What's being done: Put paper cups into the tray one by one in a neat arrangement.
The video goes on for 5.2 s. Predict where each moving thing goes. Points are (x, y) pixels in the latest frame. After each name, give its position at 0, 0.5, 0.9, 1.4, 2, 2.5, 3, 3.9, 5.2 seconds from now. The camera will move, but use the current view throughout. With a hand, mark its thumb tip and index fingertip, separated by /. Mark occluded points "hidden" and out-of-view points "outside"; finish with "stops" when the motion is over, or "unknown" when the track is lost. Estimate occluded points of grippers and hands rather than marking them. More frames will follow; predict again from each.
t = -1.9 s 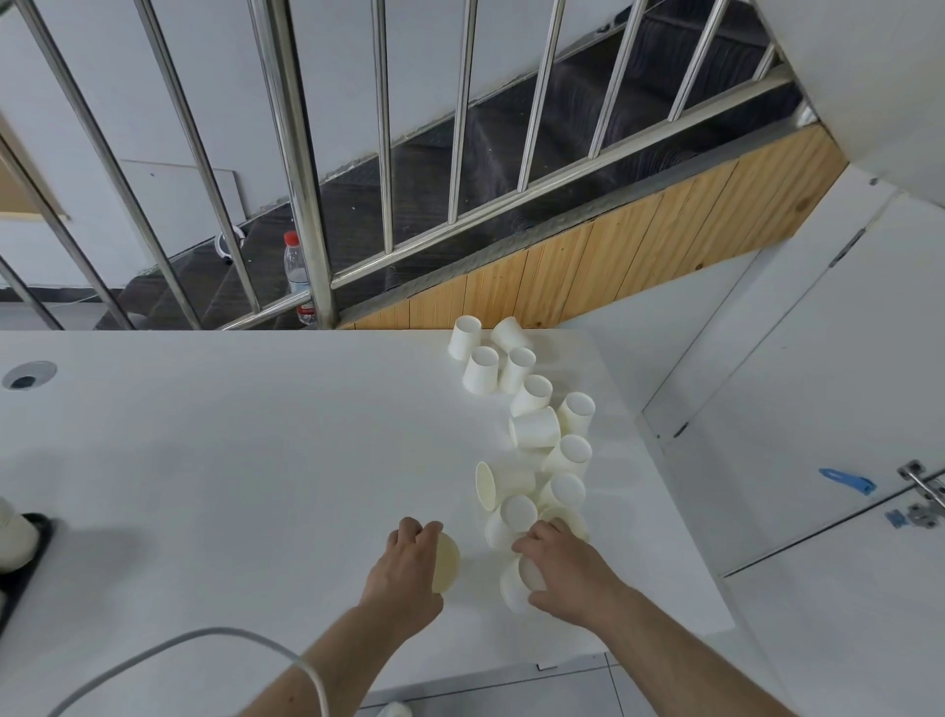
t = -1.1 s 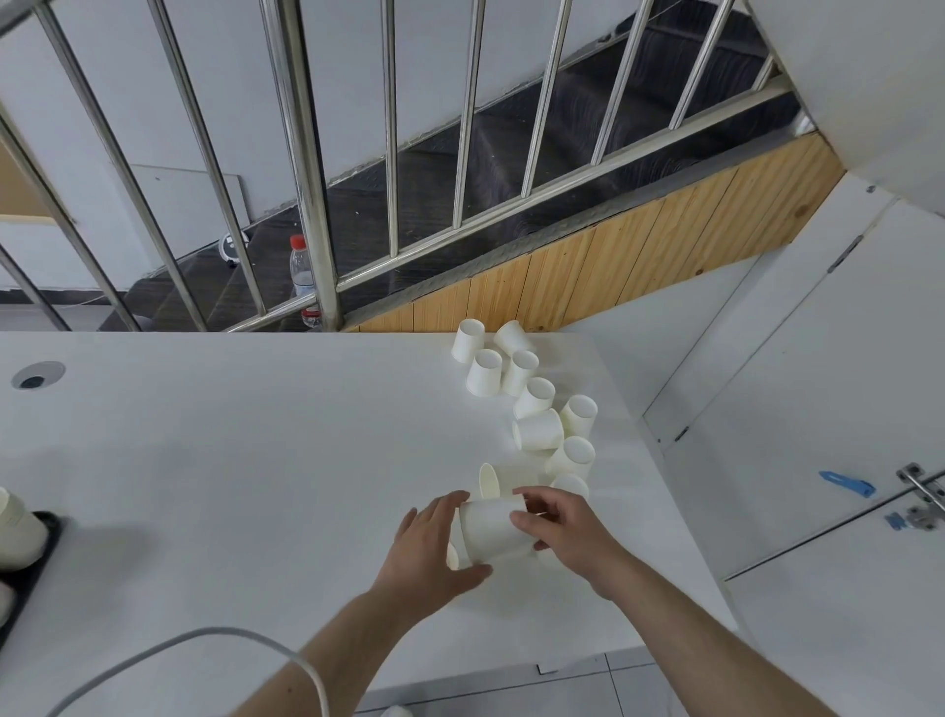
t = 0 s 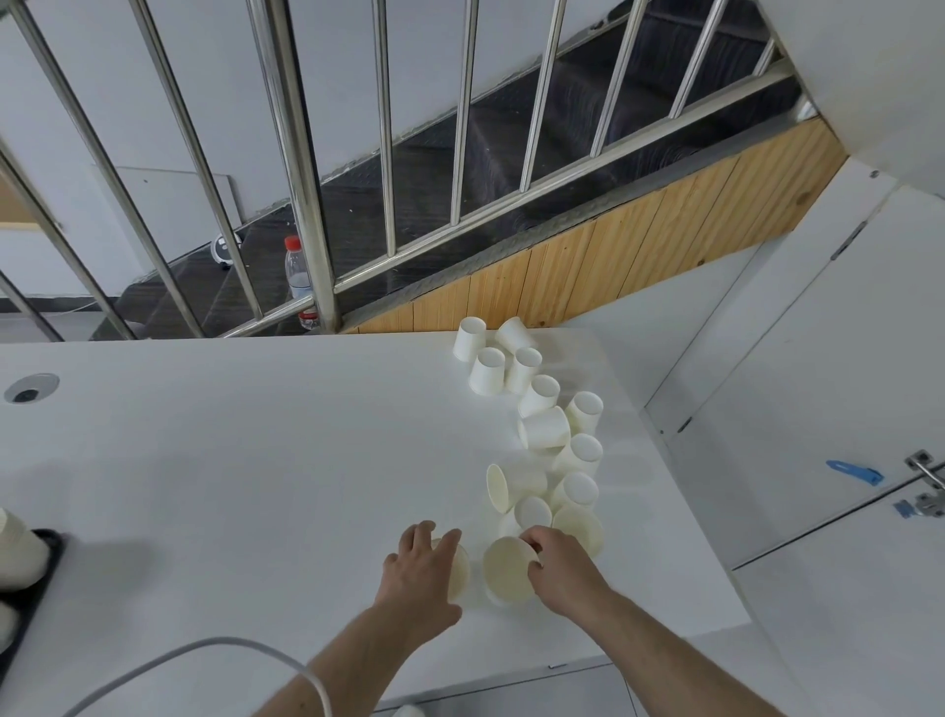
white paper cup: (447, 571) (447, 569) (449, 557) (437, 532) (248, 675) outside outside outside outside
white paper cup: (509, 569) (499, 568) (494, 561) (495, 546) (381, 658) outside outside outside outside
left hand: (458, 603)/(458, 523) (444, 587)/(462, 525) (451, 573)/(465, 512) (442, 554)/(459, 497) (274, 707)/(294, 597) outside outside outside outside
right hand: (536, 558)/(518, 546) (492, 584)/(495, 521) (493, 584)/(480, 516) (481, 569)/(488, 499) (331, 711)/(353, 589) outside outside outside outside

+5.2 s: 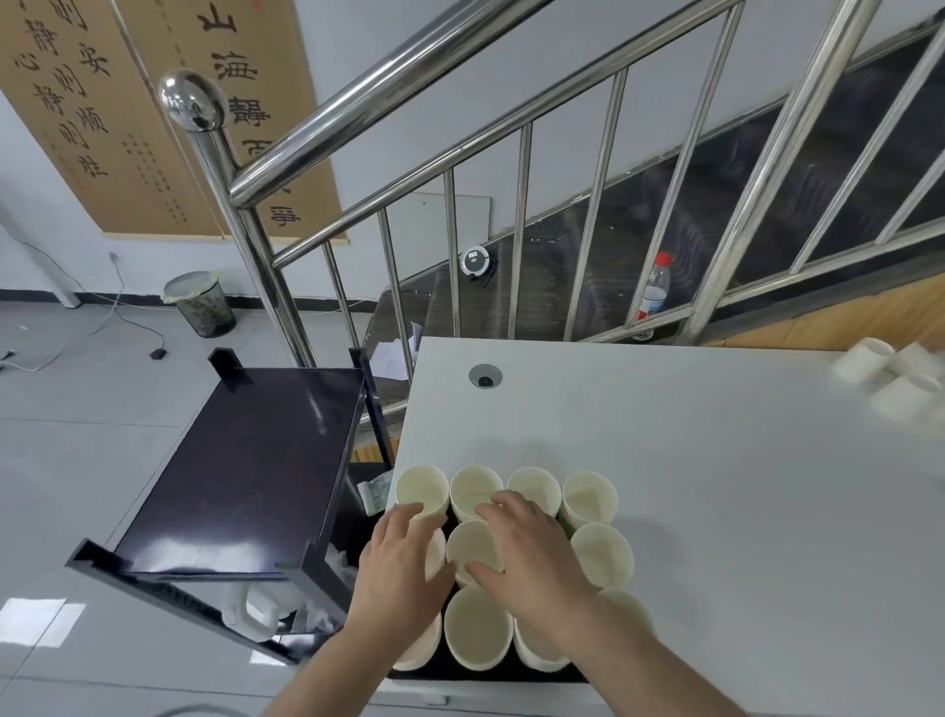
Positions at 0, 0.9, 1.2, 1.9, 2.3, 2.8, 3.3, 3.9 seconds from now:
white paper cup: (419, 553) (444, 565) (444, 565) hidden hidden hidden hidden hidden
white paper cup: (475, 551) (500, 564) (500, 564) hidden hidden hidden hidden hidden
white paper cup: outside outside outside outside outside outside outside (913, 503)
left hand: (455, 560)/(445, 510) (924, 668)/(888, 588) outside outside outside outside outside (936, 517)/(912, 466)
right hand: (465, 556)/(471, 501) outside/(941, 592) outside outside outside outside outside outside

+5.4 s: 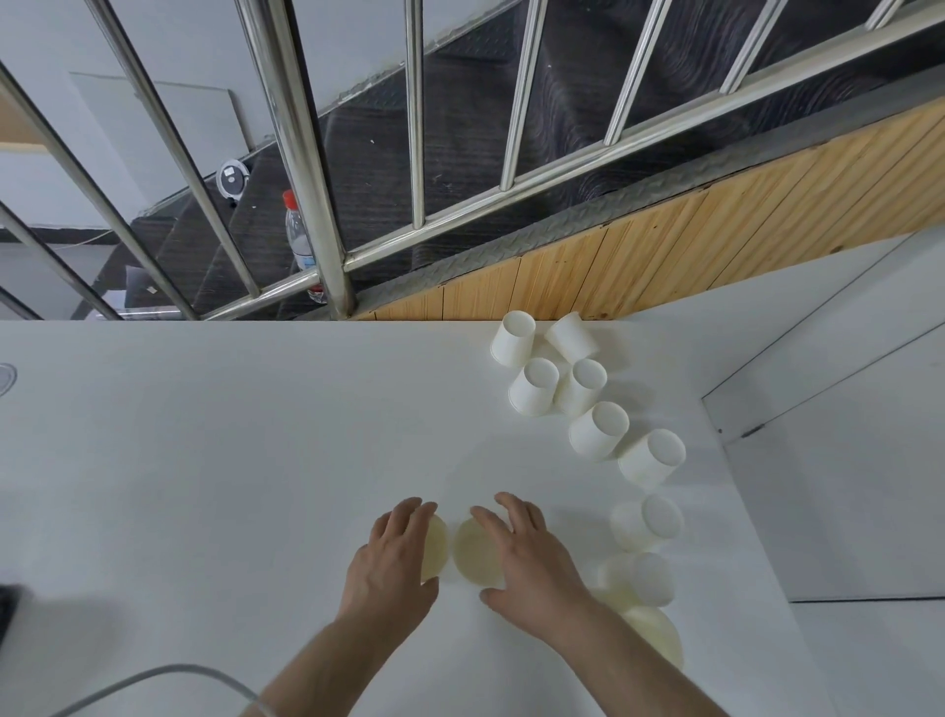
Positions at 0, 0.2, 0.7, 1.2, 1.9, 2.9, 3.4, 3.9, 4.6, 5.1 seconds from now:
white paper cup: (422, 547) (416, 548) (403, 564) (413, 550) (330, 565) outside outside outside outside outside
white paper cup: (483, 550) (475, 547) (463, 569) (468, 549) (439, 555) outside outside outside outside outside
left hand: (432, 565)/(433, 494) (422, 565)/(426, 495) (409, 580)/(419, 509) (417, 567)/(426, 495) (350, 583)/(351, 498) outside outside outside outside outside
right hand: (481, 579)/(471, 497) (485, 565)/(468, 502) (456, 583)/(459, 540) (468, 575)/(470, 542) (420, 590)/(415, 500) outside outside outside outside outside

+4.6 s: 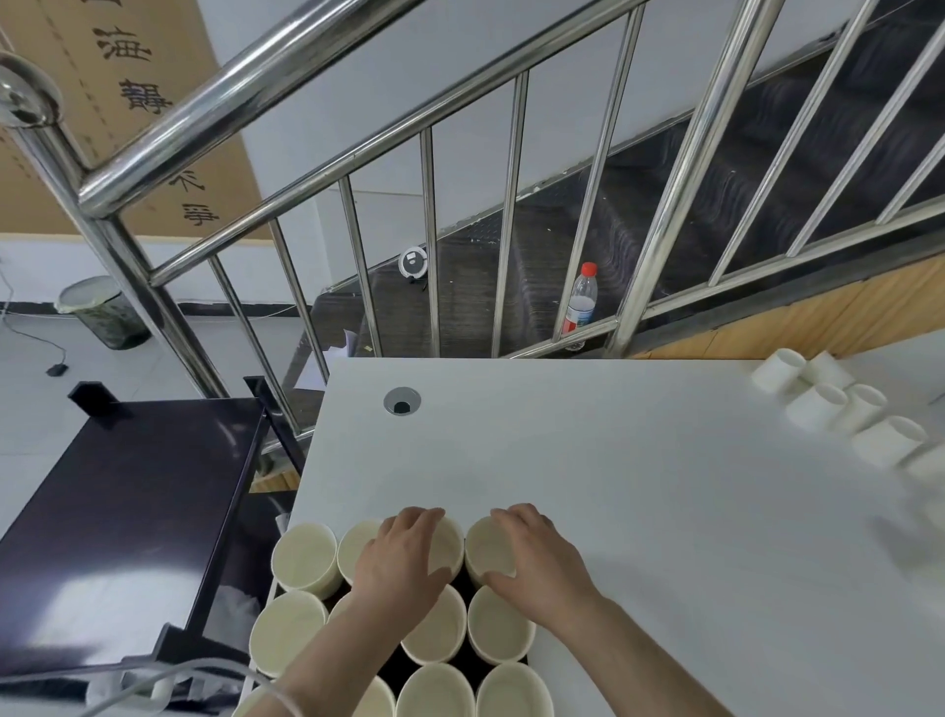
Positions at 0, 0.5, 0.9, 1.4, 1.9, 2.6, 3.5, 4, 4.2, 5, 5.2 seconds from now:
white paper cup: (778, 371) (778, 371) (778, 371) (778, 371) (778, 371) (778, 371) (858, 362) (868, 404) (846, 414) (932, 368) (932, 368)
left hand: (452, 557)/(443, 494) (475, 550)/(472, 494) (680, 589)/(676, 524) (881, 601)/(872, 538) (848, 488)/(839, 444) (825, 416)/(803, 385) (836, 412)/(790, 363) (816, 442)/(791, 400) (790, 457)/(774, 413) (827, 443)/(784, 394) (856, 424)/(804, 372)
right hand: (482, 562)/(490, 501) (523, 557)/(534, 494) (750, 608)/(750, 539) outside (895, 521)/(891, 479) (830, 386)/(823, 361) (838, 367)/(825, 349) (862, 407)/(852, 393) (850, 407)/(841, 384) (838, 383)/(828, 367) (855, 384)/(839, 375)

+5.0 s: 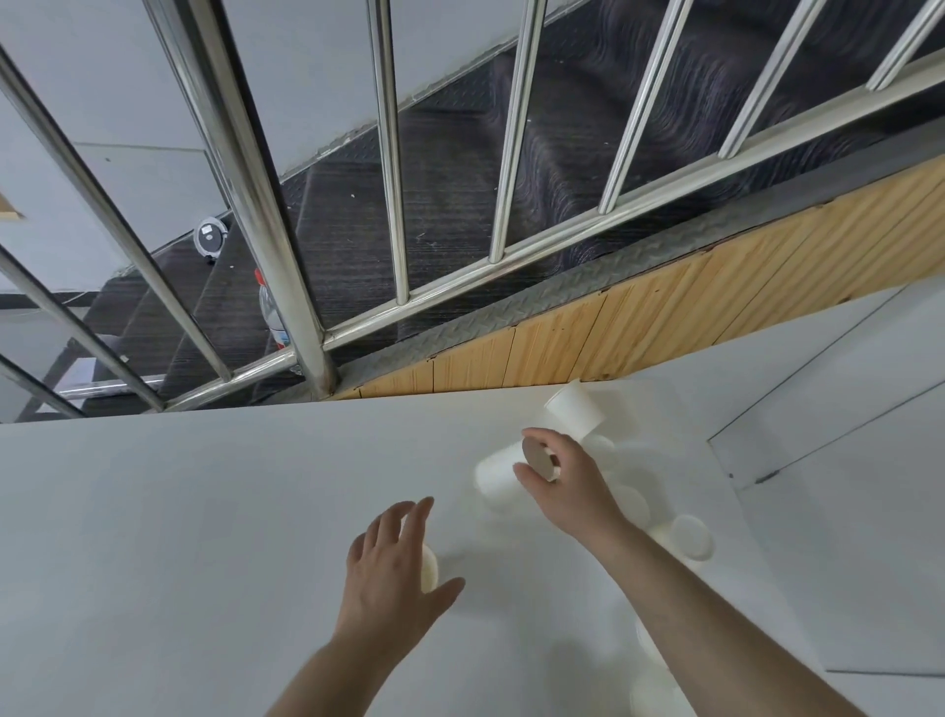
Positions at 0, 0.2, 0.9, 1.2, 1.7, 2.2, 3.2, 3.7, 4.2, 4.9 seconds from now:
white paper cup: (416, 569) (416, 569) (416, 569) (416, 569) (418, 578) (318, 688) hidden hidden hidden outside
white paper cup: (512, 472) (487, 501) (490, 535) (515, 548) (511, 554) (497, 569) outside outside outside outside
left hand: (467, 570)/(431, 487) (490, 552)/(442, 461) (497, 573)/(480, 481) (458, 596)/(430, 508) (430, 579)/(430, 507) (394, 618)/(389, 531) outside outside outside outside
right hand: (521, 459)/(522, 430) (513, 477)/(501, 459) (514, 520)/(499, 501) (545, 548)/(525, 534) (487, 587)/(488, 506) (481, 593)/(470, 519) outside outside outside outside

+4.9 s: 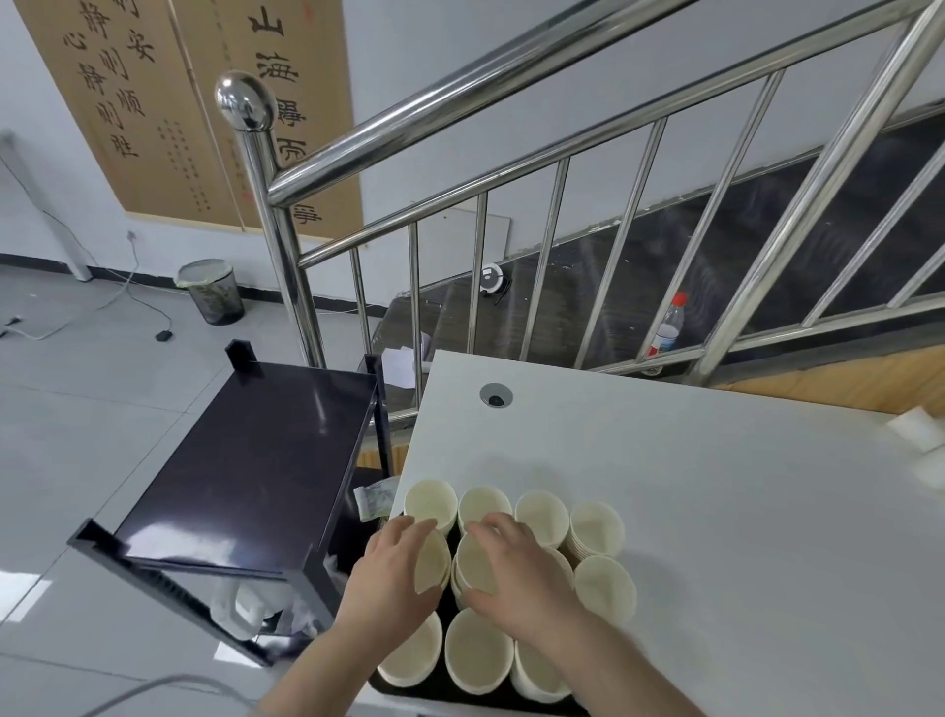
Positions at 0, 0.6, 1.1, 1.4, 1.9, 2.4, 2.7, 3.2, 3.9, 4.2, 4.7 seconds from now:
white paper cup: (916, 429) (916, 429) (916, 429) (916, 429) (916, 429) (916, 429) (916, 429) (916, 429) (909, 425) (913, 409) (942, 478)
left hand: (445, 578)/(436, 508) (442, 572)/(435, 520) (476, 570)/(467, 513) (598, 570)/(590, 512) (944, 684)/(929, 616) outside outside outside/(944, 486) (935, 467)/(910, 439) (939, 468)/(911, 440) outside/(927, 445)
right hand: (462, 582)/(460, 514) (465, 584)/(463, 531) (506, 574)/(498, 521) (635, 581)/(627, 521) outside outside outside outside (918, 433)/(923, 416) (921, 420)/(924, 399) outside/(937, 462)

